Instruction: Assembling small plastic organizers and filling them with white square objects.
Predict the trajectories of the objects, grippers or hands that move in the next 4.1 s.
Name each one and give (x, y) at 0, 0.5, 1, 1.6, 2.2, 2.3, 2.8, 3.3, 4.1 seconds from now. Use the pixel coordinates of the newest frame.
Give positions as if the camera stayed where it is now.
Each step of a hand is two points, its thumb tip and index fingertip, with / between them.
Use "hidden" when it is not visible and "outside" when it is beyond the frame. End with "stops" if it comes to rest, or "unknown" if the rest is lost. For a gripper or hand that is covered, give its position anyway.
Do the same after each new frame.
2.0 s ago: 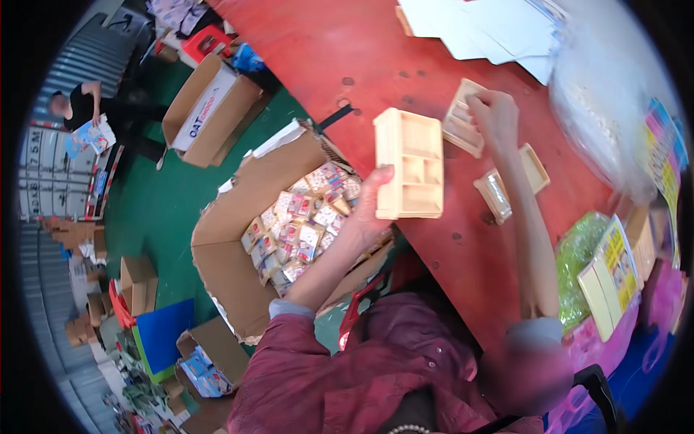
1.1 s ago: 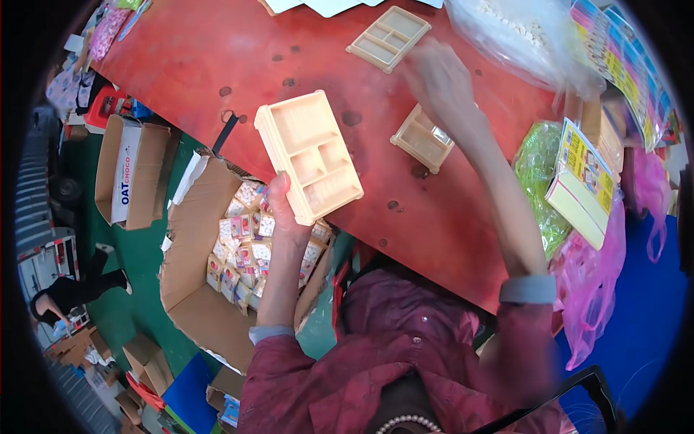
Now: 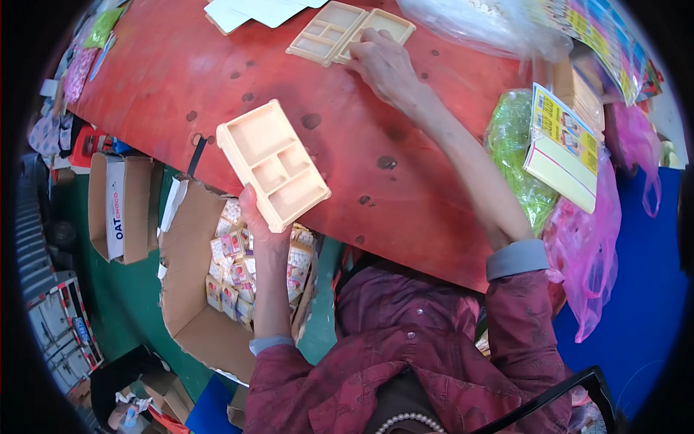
stack of beige plastic trays: (273, 165) (301, 167) (310, 167) (318, 160) (321, 163) (321, 165) (316, 171) (315, 169) (318, 165)
beige compartment tray: hidden (321, 150) (332, 149) (433, 73) (419, 55) (410, 61) stops
beige compartment tray: hidden hidden hidden hidden hidden hidden (329, 159) (334, 157) (464, 76)
left hand: (239, 189)/(274, 145) (319, 178)/(311, 146) (331, 188)/(319, 154) (295, 176)/(314, 148) (302, 181)/(323, 152) (306, 182)/(320, 152) (334, 195)/(333, 151) (323, 186)/(327, 147) (309, 187)/(318, 154)
right hand: (348, 64)/(357, 57) (332, 169)/(333, 164) (345, 180)/(340, 178) (425, 71)/(428, 79) (379, 66)/(388, 76) (341, 141)/(351, 141) (346, 182)/(344, 177) (361, 158)/(357, 166) (443, 67)/(449, 70)

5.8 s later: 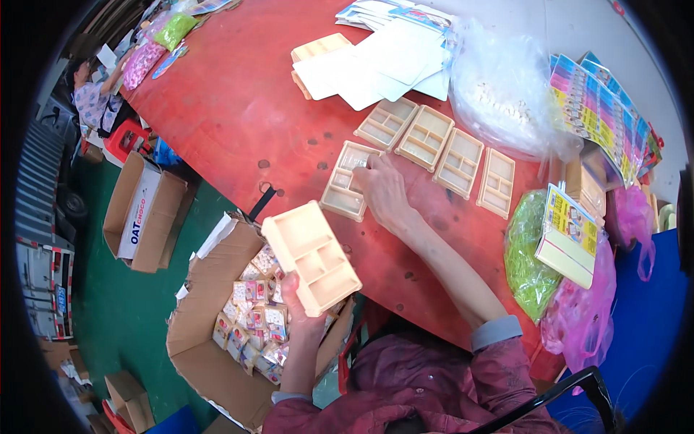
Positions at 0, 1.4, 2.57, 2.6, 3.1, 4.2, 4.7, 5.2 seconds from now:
stack of beige plastic trays: (311, 258) (375, 267) (393, 280) (402, 281) (482, 292) stops
beige compartment tray: hidden hidden (456, 244) (464, 241) (498, 247) (445, 257) (430, 246) (426, 256)
beige compartment tray: hidden hidden (462, 243) (470, 240) (503, 248) (451, 255) (438, 247) (433, 256)
left hand: (287, 274)/(311, 240) (384, 275)/(384, 249) (377, 284)/(394, 262) (382, 285)/(399, 264) (455, 274)/(452, 258) (445, 278)/(444, 280) (416, 261)/(417, 264) (417, 259)/(420, 258)
right hand: (362, 182)/(362, 181) (392, 247)/(389, 252) (465, 214)/(463, 220) (474, 213)/(472, 217) (511, 221)/(507, 222) (452, 237)/(448, 244) (441, 226)/(438, 235) (430, 233)/(427, 240)

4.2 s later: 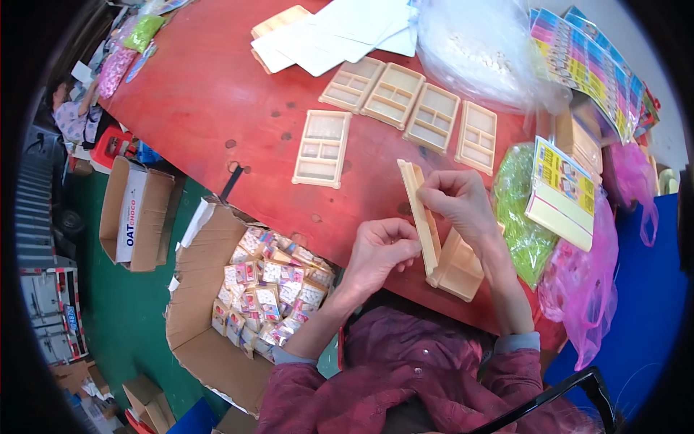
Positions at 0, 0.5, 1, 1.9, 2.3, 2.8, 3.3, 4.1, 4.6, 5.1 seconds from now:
stack of beige plastic trays: (460, 266) (460, 266) (460, 266) (460, 266) (460, 266) (460, 266) (460, 266) (460, 266) (460, 266) (469, 252)
beige compartment tray: (322, 148) (322, 148) (322, 148) (322, 148) (322, 148) (322, 148) (309, 132) (299, 126) stops
beige compartment tray: (416, 217) (399, 206) (395, 218) (396, 226) (387, 215) (367, 175) (347, 168) (335, 156) (329, 148) (338, 151)
beige compartment tray: (423, 215) (407, 207) (403, 217) (407, 223) (421, 214) (424, 202) (405, 196) (378, 172) stops
left hand: (419, 240)/(419, 243) (386, 224)/(388, 226) (386, 222)/(390, 220) (390, 233)/(391, 234) (369, 222)/(369, 226) (369, 182)/(352, 149) (339, 174)/(334, 144) (329, 161)/(325, 136) (317, 148)/(317, 129) (410, 245)/(413, 231)
right hand: (423, 194)/(420, 203) (409, 183)/(407, 193) (397, 192)/(396, 200) (396, 209)/(395, 213) (421, 193)/(424, 201) (414, 187)/(422, 184) (403, 198)/(392, 189) (371, 162)/(369, 157) (376, 159)/(379, 156) (444, 254)/(455, 257)

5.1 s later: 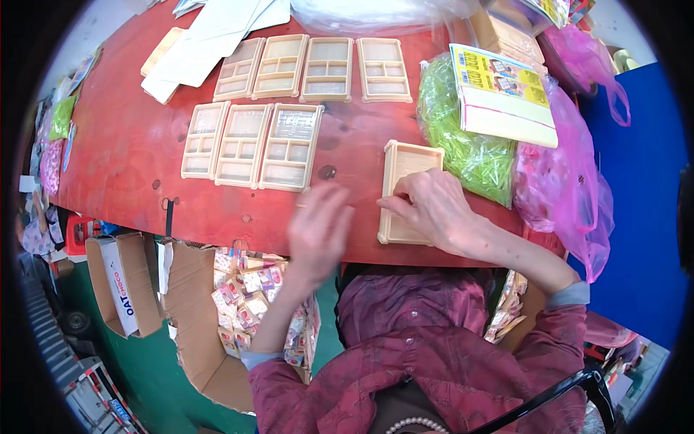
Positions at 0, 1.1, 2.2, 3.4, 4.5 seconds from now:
stack of beige plastic trays: (411, 193) (399, 200) (360, 253) (152, 183) (154, 183)
beige compartment tray: hidden (412, 191) (371, 143) (352, 147) (349, 146)
left hand: (346, 208)/(343, 193) (393, 238)/(393, 221) (342, 266)/(333, 256) (135, 193)/(139, 190) (264, 139)/(244, 119)
right hand: (388, 204)/(404, 203) (416, 222)/(418, 225) (357, 145)/(363, 147) (367, 164)/(368, 154) (321, 151)/(312, 120)

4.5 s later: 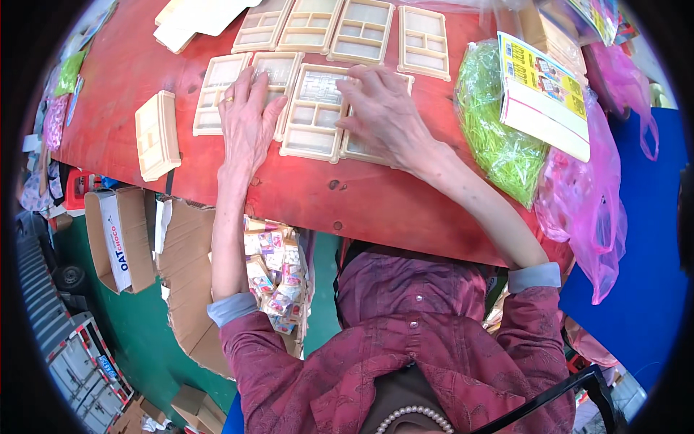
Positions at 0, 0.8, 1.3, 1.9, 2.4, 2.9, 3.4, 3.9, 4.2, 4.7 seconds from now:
left hand: (283, 98)/(263, 75) (364, 68)/(350, 35) (349, 45)/(330, 19) outside outside outside outside outside outside outside
right hand: (345, 118)/(340, 84) (404, 76)/(401, 63) (405, 71)/(402, 57) outside outside outside unknown

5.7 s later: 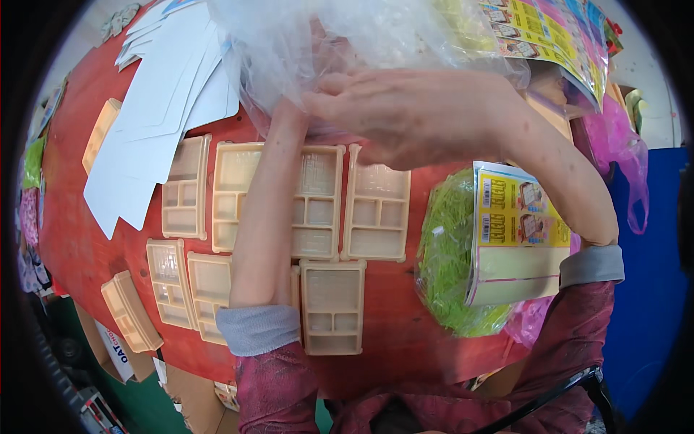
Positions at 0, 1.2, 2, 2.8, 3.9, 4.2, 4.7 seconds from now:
clear plastic bag of white squares: (352, 49) (365, 62) (348, 74) (358, 63) (383, 34) (390, 25) hidden
left hand: (341, 49)/(340, 24) (359, 57)/(356, 40) (334, 58)/(329, 24) (356, 49)/(365, 22) (373, 36)/(345, 17) (369, 19)/(345, 5) (353, 63)/(338, 40)
right hand: (374, 135)/(322, 105) (383, 31)/(385, 34) (309, 54)/(311, 49) (380, 65)/(382, 57) unknown

